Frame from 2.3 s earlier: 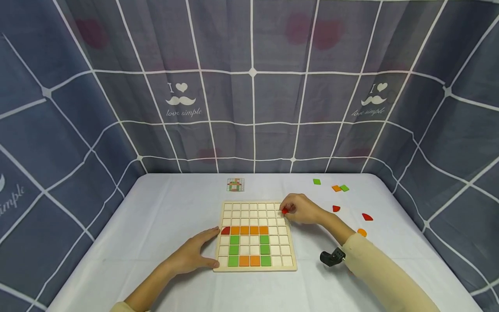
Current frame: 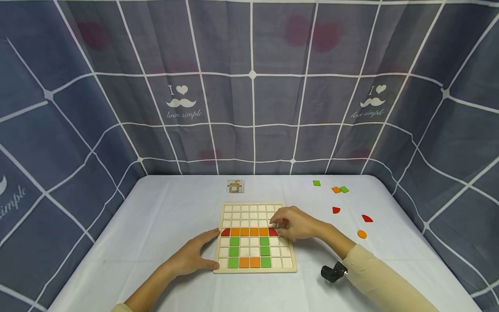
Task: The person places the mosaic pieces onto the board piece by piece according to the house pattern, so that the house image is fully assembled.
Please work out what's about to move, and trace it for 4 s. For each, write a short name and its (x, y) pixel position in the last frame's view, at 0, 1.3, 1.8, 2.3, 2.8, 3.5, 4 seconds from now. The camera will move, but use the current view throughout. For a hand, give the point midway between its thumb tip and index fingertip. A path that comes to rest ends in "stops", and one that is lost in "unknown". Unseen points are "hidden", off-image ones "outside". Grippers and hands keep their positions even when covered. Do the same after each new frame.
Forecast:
green square tile: (317, 183) (317, 183) (316, 183) (314, 185) (314, 185) (310, 186) (294, 188)
right hand: (273, 230) (320, 191) (317, 185) (317, 189) (315, 188) (310, 188) (293, 191)

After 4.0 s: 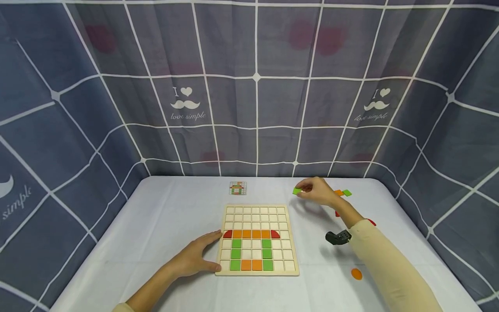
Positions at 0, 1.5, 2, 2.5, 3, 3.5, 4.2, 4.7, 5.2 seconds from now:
green square tile: (297, 191) (259, 212) (249, 224) stops
right hand: (296, 194) (256, 216) (246, 227) (244, 227) (245, 226) (265, 209) (308, 182) (341, 178) (351, 192)

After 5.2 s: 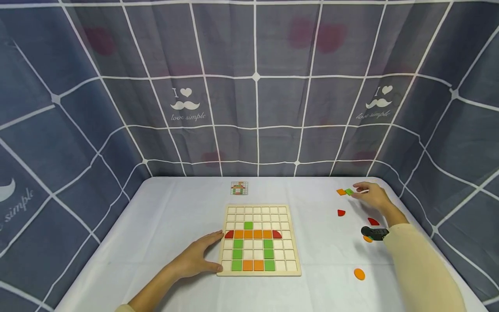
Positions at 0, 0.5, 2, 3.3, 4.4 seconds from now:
green square tile: (349, 192) (349, 192) (337, 186) (291, 204) (260, 224)
right hand: (354, 191) (352, 194) (339, 187) (292, 207) (259, 227)

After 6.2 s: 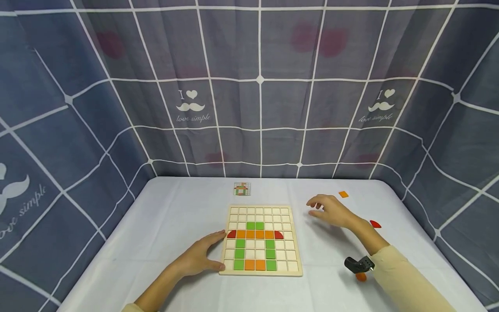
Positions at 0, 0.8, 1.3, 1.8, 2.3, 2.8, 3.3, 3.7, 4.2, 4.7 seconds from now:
red quarter-circle tile: (343, 214) (343, 214) (341, 212) (332, 210) (301, 209) (279, 211) (256, 214) (246, 217) (240, 220) (241, 226)
right hand: (308, 211) (342, 216) (340, 217) (329, 215) (299, 213) (274, 215) (251, 220) (240, 224) (233, 226) (238, 228)

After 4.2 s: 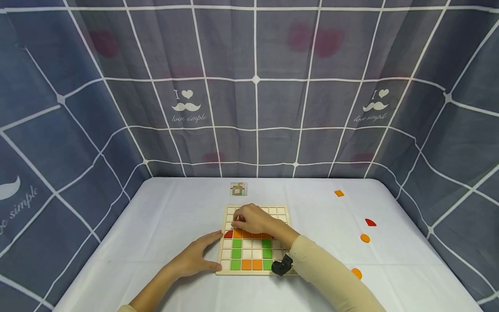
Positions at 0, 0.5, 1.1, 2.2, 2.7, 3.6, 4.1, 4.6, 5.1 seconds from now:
right hand: (230, 226) (234, 228) (233, 230) (233, 232) (235, 228) (282, 214) (315, 208) (354, 212) (367, 224)

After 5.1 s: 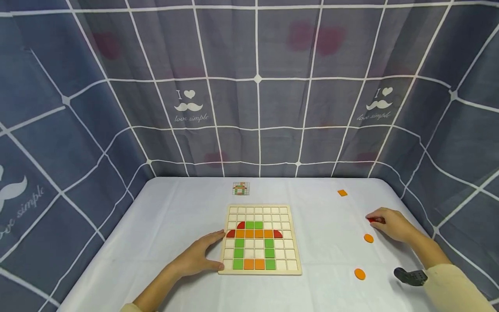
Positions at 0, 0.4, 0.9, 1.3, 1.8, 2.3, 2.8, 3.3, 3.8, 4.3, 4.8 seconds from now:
red quarter-circle tile: (374, 220) (372, 218) (354, 210) (332, 206) (311, 208) (285, 214) (271, 219) (268, 224) stops
right hand: (371, 224) (370, 223) (351, 215) (330, 211) (308, 212) (281, 219) (265, 225) (261, 228) (265, 226) (294, 212) (329, 200)

